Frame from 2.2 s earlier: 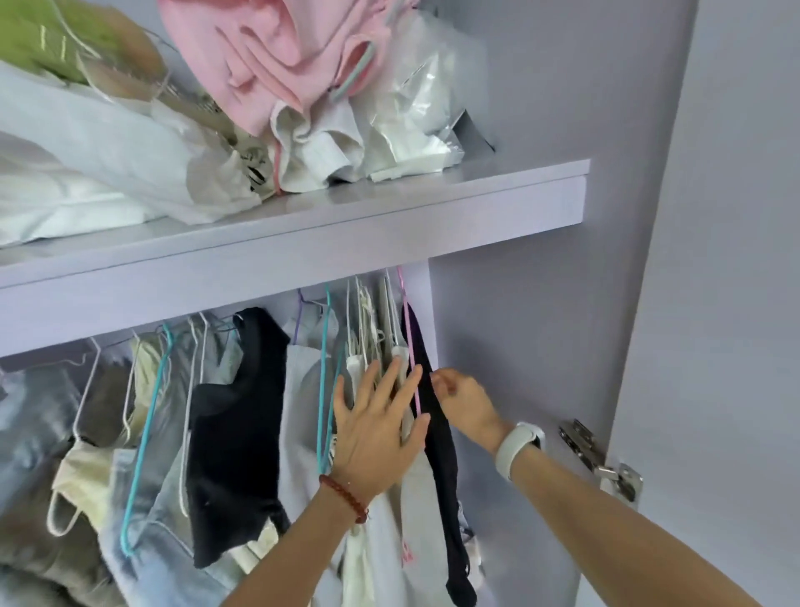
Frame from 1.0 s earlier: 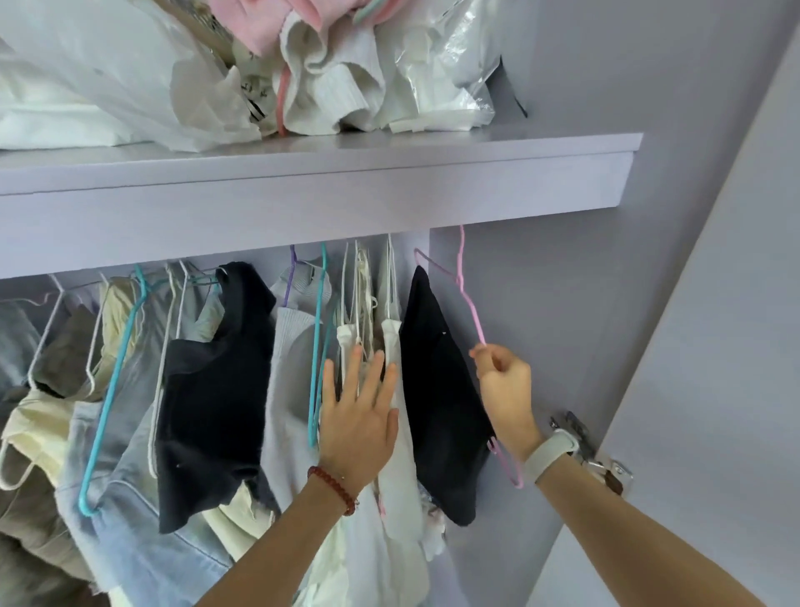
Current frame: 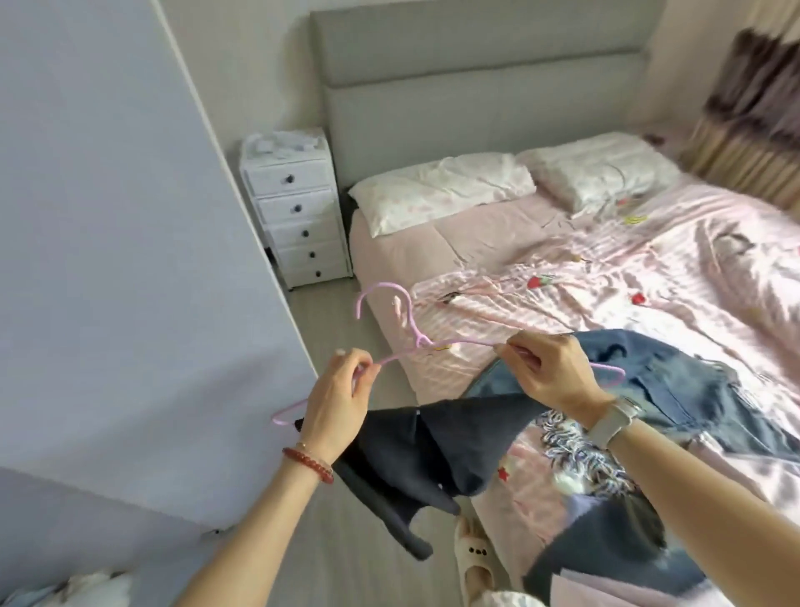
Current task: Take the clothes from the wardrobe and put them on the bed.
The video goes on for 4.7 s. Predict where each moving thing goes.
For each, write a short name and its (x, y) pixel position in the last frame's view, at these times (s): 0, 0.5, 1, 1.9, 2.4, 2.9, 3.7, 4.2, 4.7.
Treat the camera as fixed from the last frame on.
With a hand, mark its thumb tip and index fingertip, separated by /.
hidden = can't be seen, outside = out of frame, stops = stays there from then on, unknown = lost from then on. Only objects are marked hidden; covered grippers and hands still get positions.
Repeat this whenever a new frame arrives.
black skirt on pink hanger: (419, 457) (495, 317) (582, 272) (545, 319) (549, 306) stops
left hand: (373, 365)/(370, 369) (533, 170)/(522, 177) (613, 236)/(611, 218) (578, 337)/(573, 321) (521, 288)/(518, 274) (266, 448)/(251, 424) unknown
right hand: (498, 340)/(513, 357) (623, 221)/(620, 231) (733, 213)/(716, 229) (644, 311)/(649, 304) (567, 277)/(564, 268) (324, 402)/(306, 386) outside outside outside

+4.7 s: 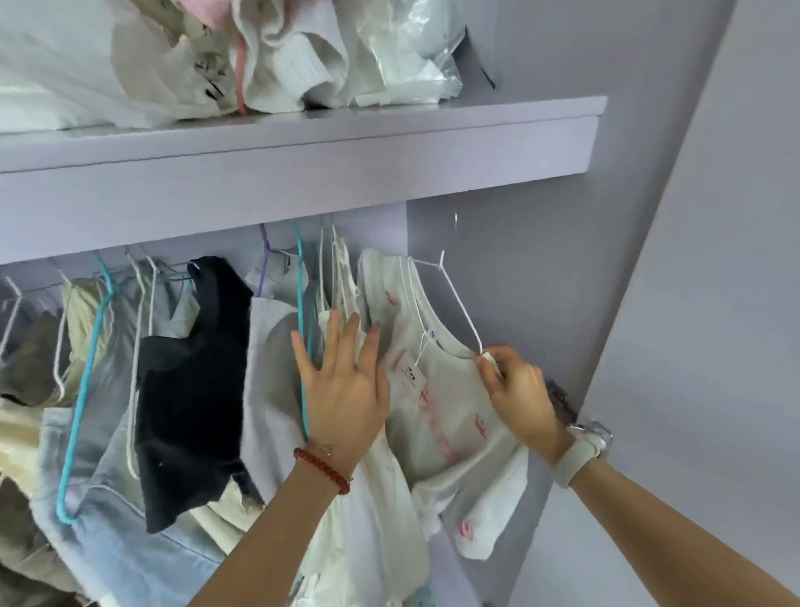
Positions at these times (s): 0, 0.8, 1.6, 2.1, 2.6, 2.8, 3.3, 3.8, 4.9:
white T-shirt with pink paw print on hanger: (444, 419) outside hidden hidden hidden hidden hidden hidden hidden
white dress with knitted bodice on white hanger: (394, 513) (394, 513) (394, 513) (394, 513) (394, 513) (394, 513) (394, 513) (394, 513) (376, 431)
left hand: (373, 365)/(371, 334) outside unknown

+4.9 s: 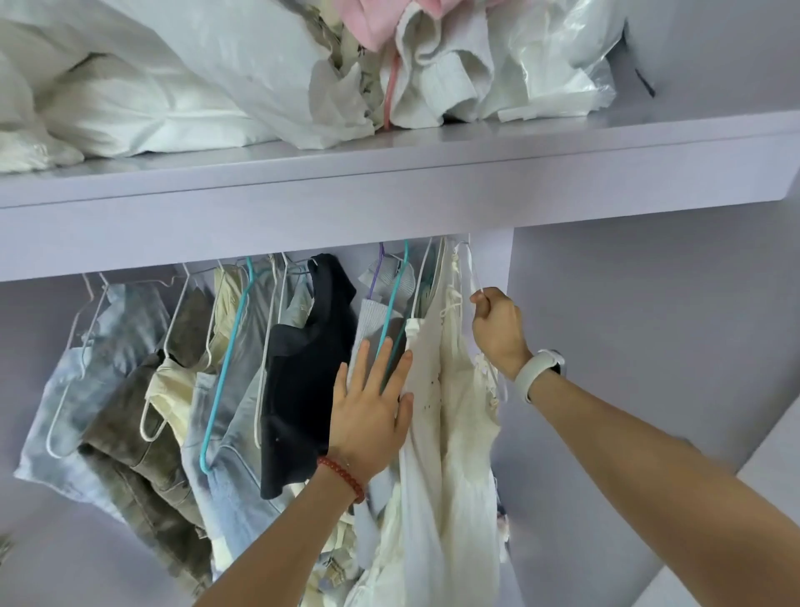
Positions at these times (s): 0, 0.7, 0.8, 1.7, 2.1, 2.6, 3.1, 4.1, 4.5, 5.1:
white dress with knitted bodice on white hanger: (466, 451) (503, 564) outside hidden hidden hidden hidden hidden hidden hidden
left hand: (406, 390)/(404, 350) (437, 426)/(432, 381) (465, 474)/(466, 423) unknown
right hand: (486, 298)/(474, 298) (631, 471)/(632, 475) (693, 549)/(695, 543) unknown

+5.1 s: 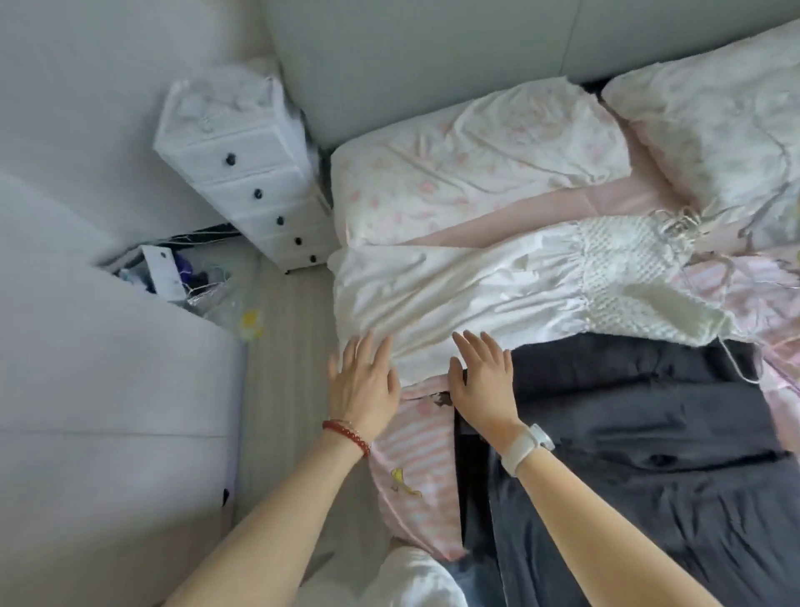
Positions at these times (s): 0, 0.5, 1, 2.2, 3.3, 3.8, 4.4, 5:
left hand: (391, 366)/(388, 332) outside outside unknown
right hand: (454, 358)/(455, 330) outside outside unknown

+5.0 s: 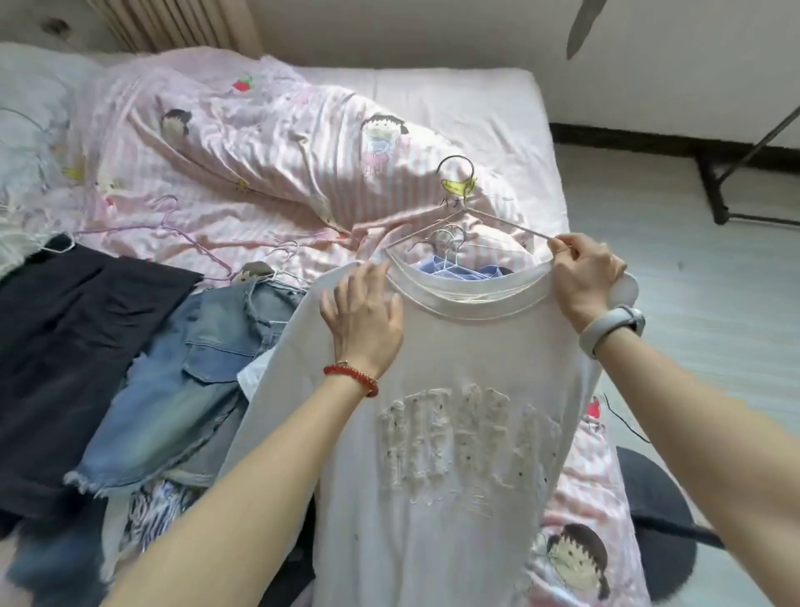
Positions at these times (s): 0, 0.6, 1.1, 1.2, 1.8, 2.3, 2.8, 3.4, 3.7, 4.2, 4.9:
white long-sleeve lettered shirt on hanger: (450, 438) (441, 428) (417, 470) (417, 470) hidden hidden hidden hidden hidden hidden hidden
left hand: (391, 294)/(383, 255) (389, 369)/(379, 343) (70, 523)/(47, 479) outside unknown
right hand: (556, 235)/(550, 235) (500, 300)/(508, 283) (207, 436)/(198, 403) (56, 564)/(46, 517) unknown

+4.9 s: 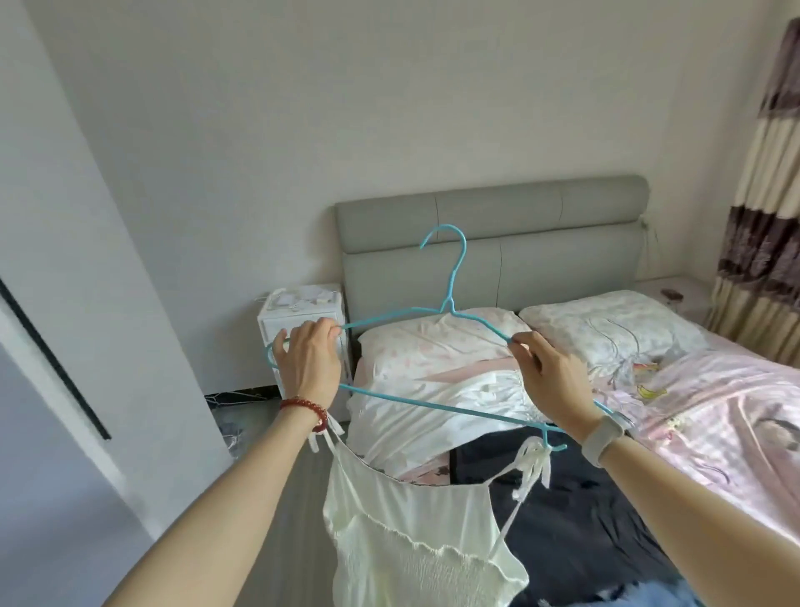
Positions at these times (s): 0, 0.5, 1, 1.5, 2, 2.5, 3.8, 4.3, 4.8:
cream smocked dress on teal hanger: (419, 544) (347, 348) (434, 311) (493, 357) (482, 374) (476, 389) (411, 411) (411, 411) hidden
left hand: (324, 328)/(331, 332) (348, 198)/(339, 164) (466, 229)/(464, 206) (525, 323)/(525, 309) (510, 384)/(510, 370) (505, 409)/(504, 396) (321, 528)/(320, 502) outside unknown
right hand: (516, 343)/(514, 341) (490, 155)/(483, 161) (611, 181)/(610, 184) (649, 303)/(648, 306) (624, 360)/(625, 356) (601, 377)/(613, 366) (351, 509)/(343, 489) outside unknown

